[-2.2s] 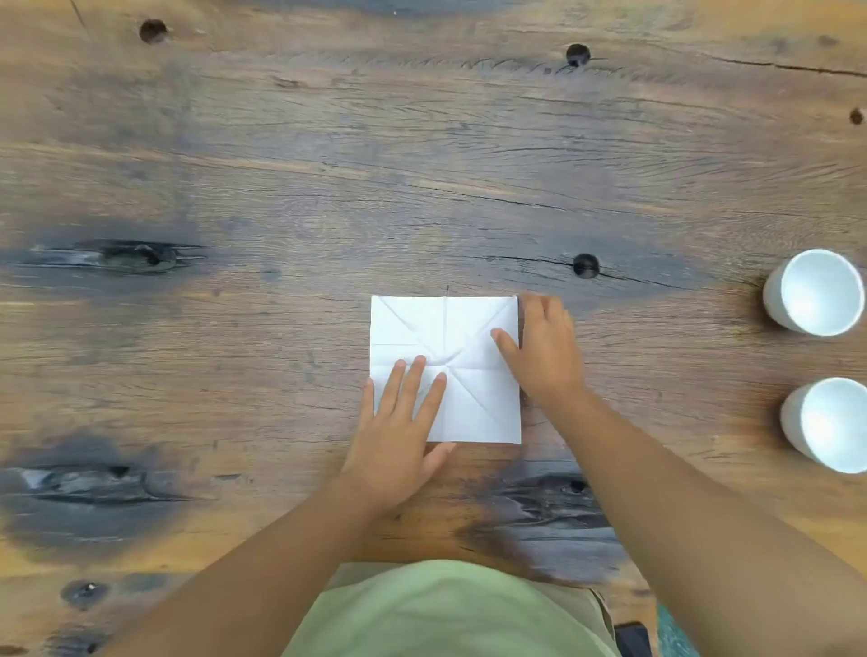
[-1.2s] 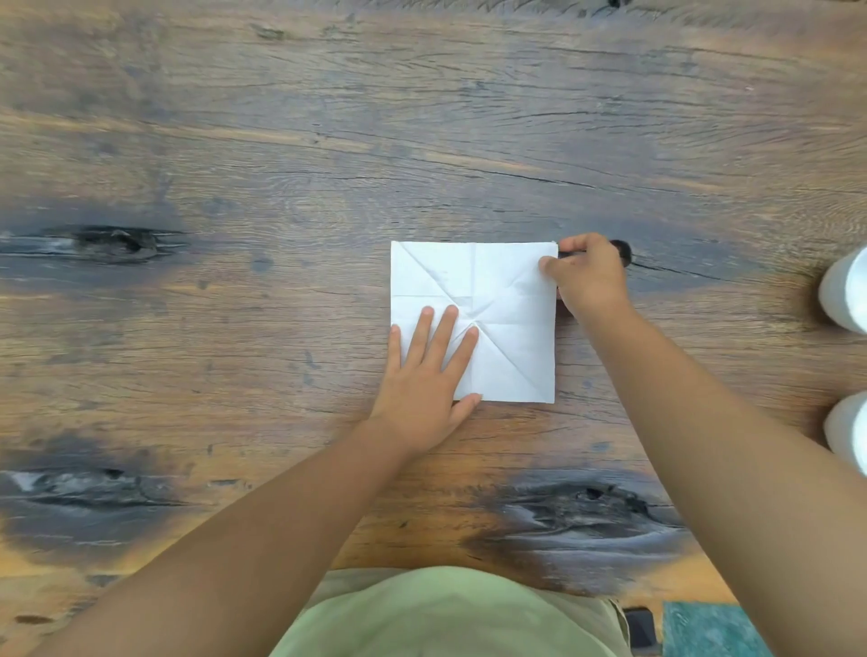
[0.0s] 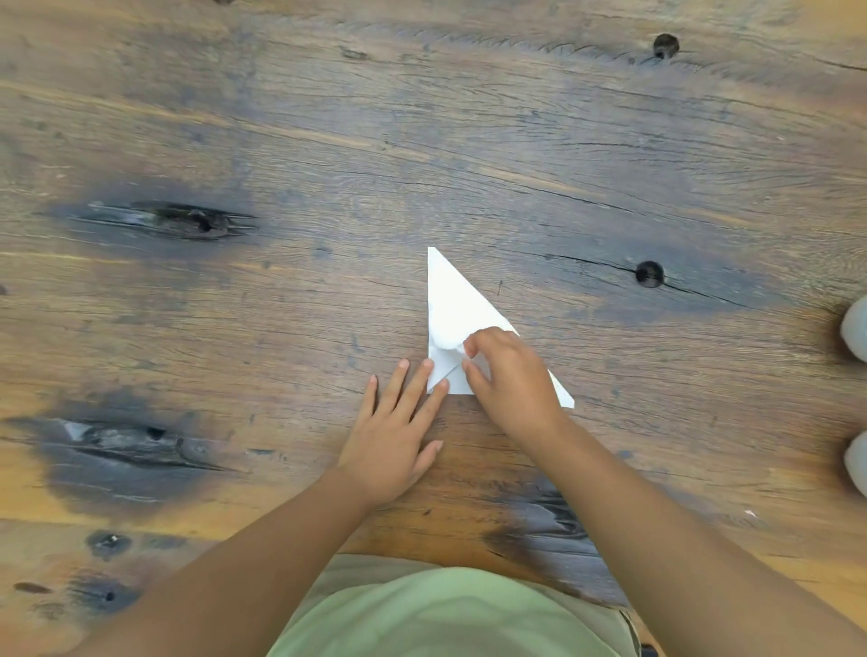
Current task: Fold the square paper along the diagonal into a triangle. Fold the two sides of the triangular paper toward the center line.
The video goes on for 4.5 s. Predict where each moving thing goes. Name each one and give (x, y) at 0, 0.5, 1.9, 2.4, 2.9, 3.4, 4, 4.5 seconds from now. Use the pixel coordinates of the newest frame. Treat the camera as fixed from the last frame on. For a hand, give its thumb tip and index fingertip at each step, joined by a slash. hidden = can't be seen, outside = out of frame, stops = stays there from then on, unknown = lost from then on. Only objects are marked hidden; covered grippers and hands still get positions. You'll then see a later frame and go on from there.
white folding paper: (471, 329) (476, 339) (482, 352) stops
left hand: (439, 440)/(439, 381) (430, 443)/(431, 390) (444, 406)/(440, 361) (439, 394)/(440, 350) (466, 374)/(445, 317) (462, 378)/(446, 315) (463, 377)/(445, 315) (472, 363)/(451, 305)
right hand: (469, 363)/(469, 359) (474, 404)/(455, 367) (517, 383)/(515, 343) (516, 376)/(515, 336) (509, 375)/(535, 322) (510, 381)/(540, 329) (510, 381)/(538, 329) (501, 374)/(527, 321)

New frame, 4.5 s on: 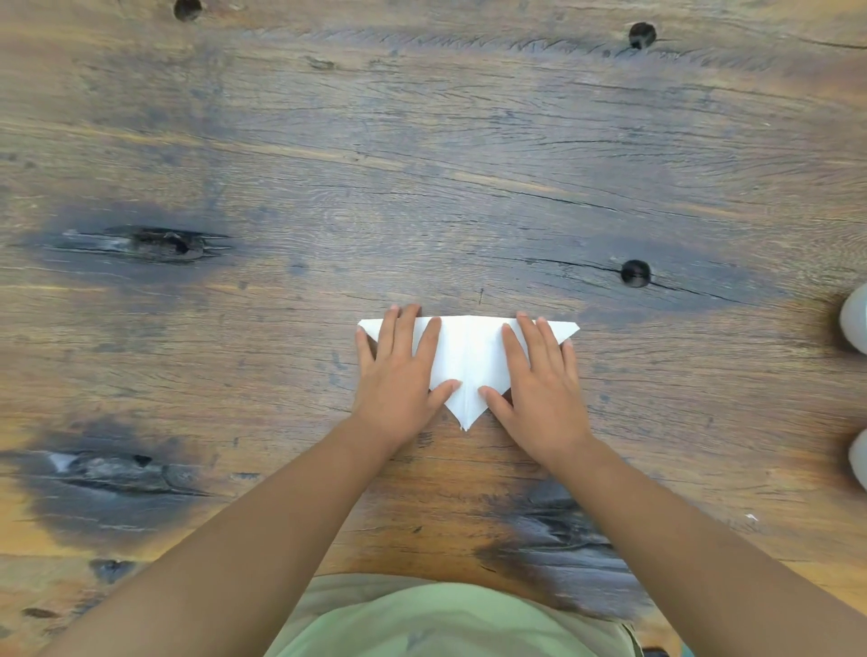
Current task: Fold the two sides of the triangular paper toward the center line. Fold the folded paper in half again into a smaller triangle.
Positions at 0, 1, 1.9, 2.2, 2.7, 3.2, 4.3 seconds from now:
left hand: (455, 376)/(431, 317) (469, 386)/(476, 327) (463, 392)/(457, 330) (433, 391)/(408, 327) (401, 409)/(368, 337) (482, 411)/(458, 342) (483, 348)/(461, 298)
right hand: (486, 385)/(510, 329) (578, 393)/(592, 334) (465, 383)/(464, 318) (466, 380)/(464, 318) (466, 378)/(464, 318) (493, 324)/(488, 302) (482, 317)/(472, 305)

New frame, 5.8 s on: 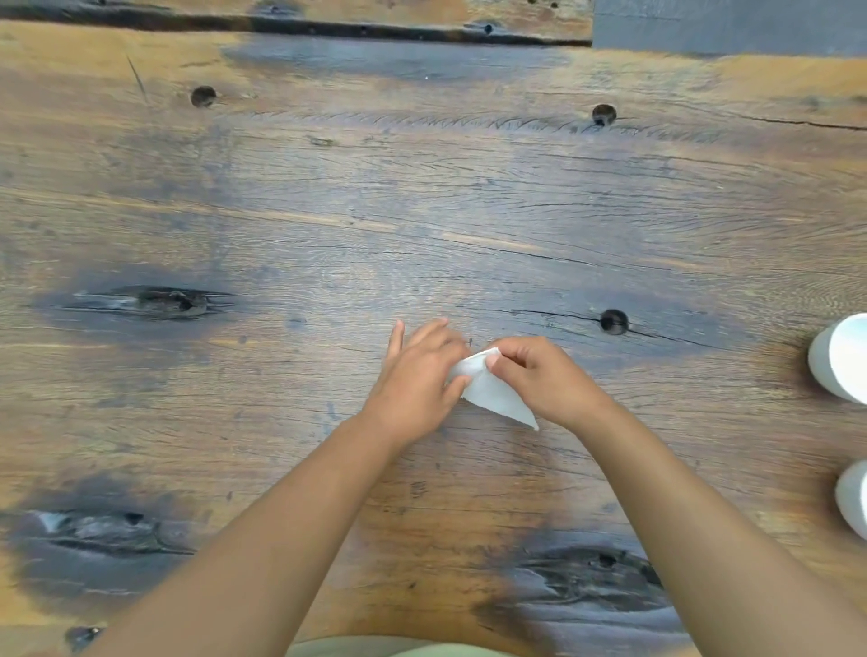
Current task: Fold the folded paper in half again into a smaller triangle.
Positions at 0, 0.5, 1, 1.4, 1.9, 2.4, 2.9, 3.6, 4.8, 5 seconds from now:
white folding paper: (489, 387) (470, 406) (467, 404) (467, 403) (463, 411) (478, 410) (466, 408) (475, 409) (457, 410) (454, 412)
left hand: (463, 372)/(470, 350) (447, 397)/(442, 402) (436, 390)/(418, 398) (444, 382)/(442, 372) (449, 425)/(471, 365) (450, 424)/(470, 363) (453, 424)/(469, 363) (452, 425)/(470, 364) (438, 434)/(443, 387) (394, 473)/(406, 425)
right hand: (486, 356)/(485, 378) (481, 382)/(493, 388) (482, 384)/(502, 384) (489, 389)/(497, 376) (471, 444)/(475, 378) (531, 519)/(537, 454) (482, 422)/(479, 373) (527, 493)/(523, 432) (473, 416)/(464, 361) (472, 415)/(464, 359)

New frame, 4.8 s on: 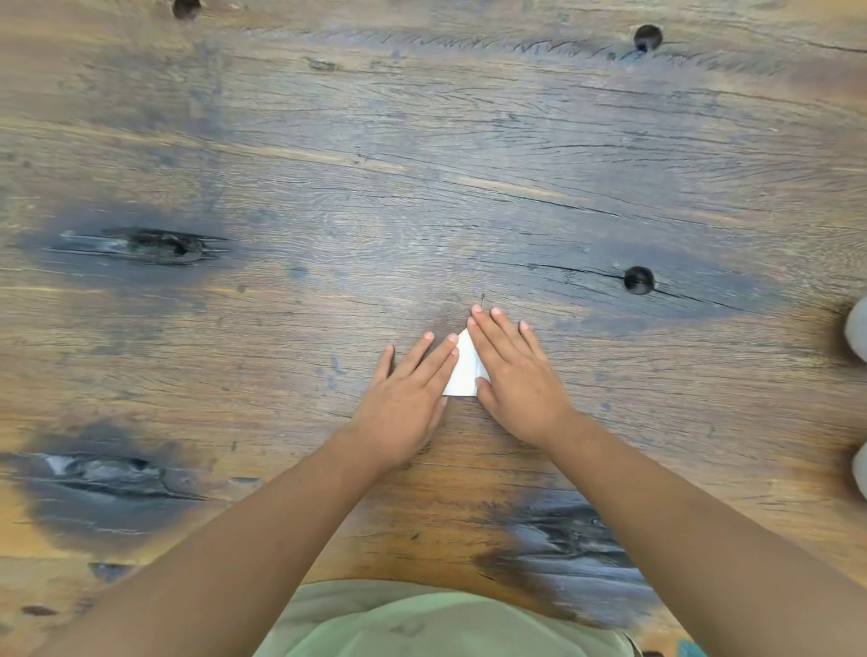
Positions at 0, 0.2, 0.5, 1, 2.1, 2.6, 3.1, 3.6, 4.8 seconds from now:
white folding paper: (466, 368) (463, 370) (463, 369) (470, 371) (491, 360) (498, 359) (490, 351) (464, 362) (477, 356)
left hand: (445, 393)/(452, 345) (399, 430)/(413, 382) (412, 428)/(416, 380) (453, 396)/(459, 347) (448, 396)/(446, 364) (471, 405)/(487, 363) (468, 404)/(476, 359) (414, 428)/(432, 379) (433, 403)/(430, 349)
right hand: (482, 375)/(475, 318) (481, 374)/(475, 315) (482, 373)/(475, 314) (482, 374)/(474, 315) (524, 397)/(542, 362) (542, 382)/(554, 385) (513, 358)/(510, 336) (486, 399)/(468, 367) (518, 435)/(502, 388)

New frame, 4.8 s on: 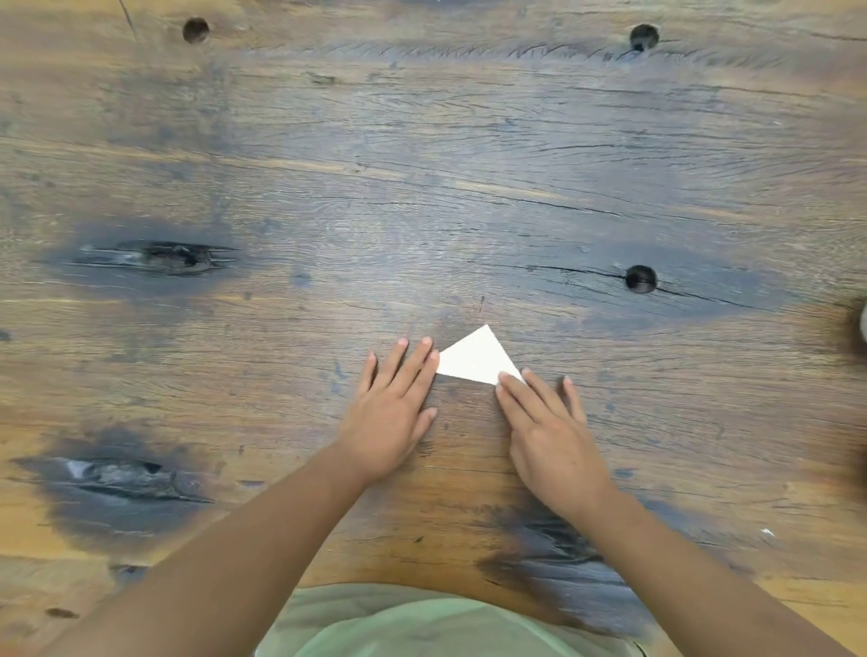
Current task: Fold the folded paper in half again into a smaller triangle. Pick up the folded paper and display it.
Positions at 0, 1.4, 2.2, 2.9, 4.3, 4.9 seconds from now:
white folding paper: (478, 358) (485, 360) (479, 363) (481, 361) (643, 95) hidden
left hand: (434, 405)/(431, 351) (468, 418)/(465, 354) (438, 444)/(434, 387) (456, 372)/(443, 354) (528, 125)/(566, 122) unknown
right hand: (520, 436)/(504, 390) (513, 417)/(525, 357) (512, 418)/(527, 358) (515, 373)/(522, 325) (697, 89)/(732, 121) unknown

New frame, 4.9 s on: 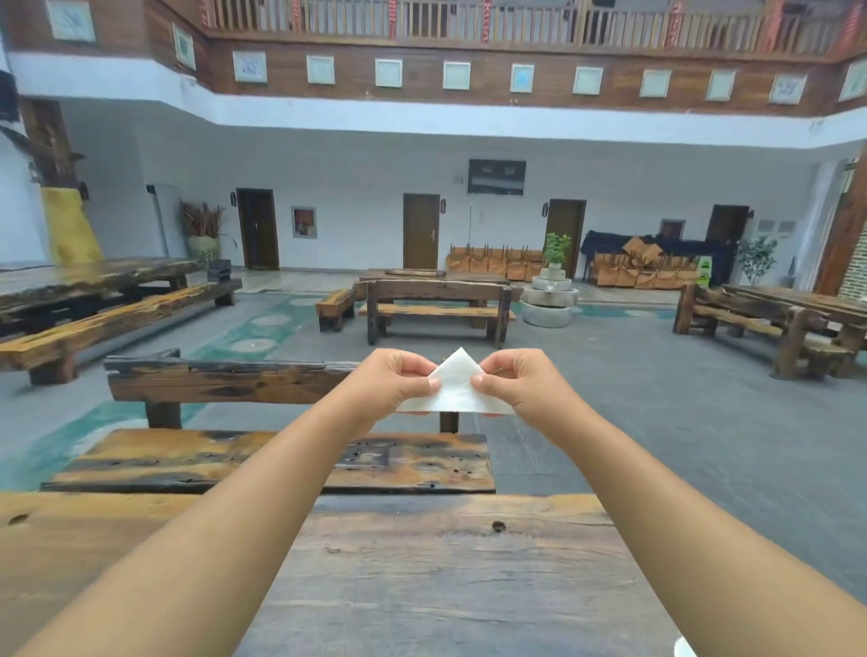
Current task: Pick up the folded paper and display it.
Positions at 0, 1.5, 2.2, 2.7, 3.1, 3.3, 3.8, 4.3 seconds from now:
white folding paper: (458, 386) (624, 431) (690, 526) outside outside outside outside outside
left hand: (438, 387)/(443, 387) (602, 429)/(611, 432) (662, 521)/(662, 522) outside outside outside outside outside
right hand: (471, 379)/(473, 388) (644, 427)/(648, 435) (713, 532)/(719, 538) outside outside outside outside outside

